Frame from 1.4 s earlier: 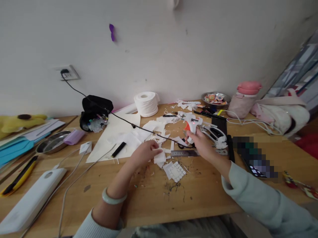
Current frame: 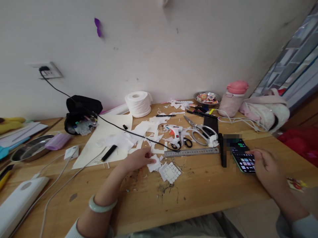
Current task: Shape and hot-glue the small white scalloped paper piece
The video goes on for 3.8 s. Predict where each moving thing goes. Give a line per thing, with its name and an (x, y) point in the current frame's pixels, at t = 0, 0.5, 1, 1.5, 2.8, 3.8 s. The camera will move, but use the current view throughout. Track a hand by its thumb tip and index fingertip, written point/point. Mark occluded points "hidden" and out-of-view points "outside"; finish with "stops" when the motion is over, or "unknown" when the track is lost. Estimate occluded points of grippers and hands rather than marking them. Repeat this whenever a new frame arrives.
right hand: (254, 154)/(247, 153) (252, 160)/(247, 161) (252, 160)/(245, 161) (252, 158)/(244, 157) (269, 161)/(261, 163) (256, 156)/(249, 157)

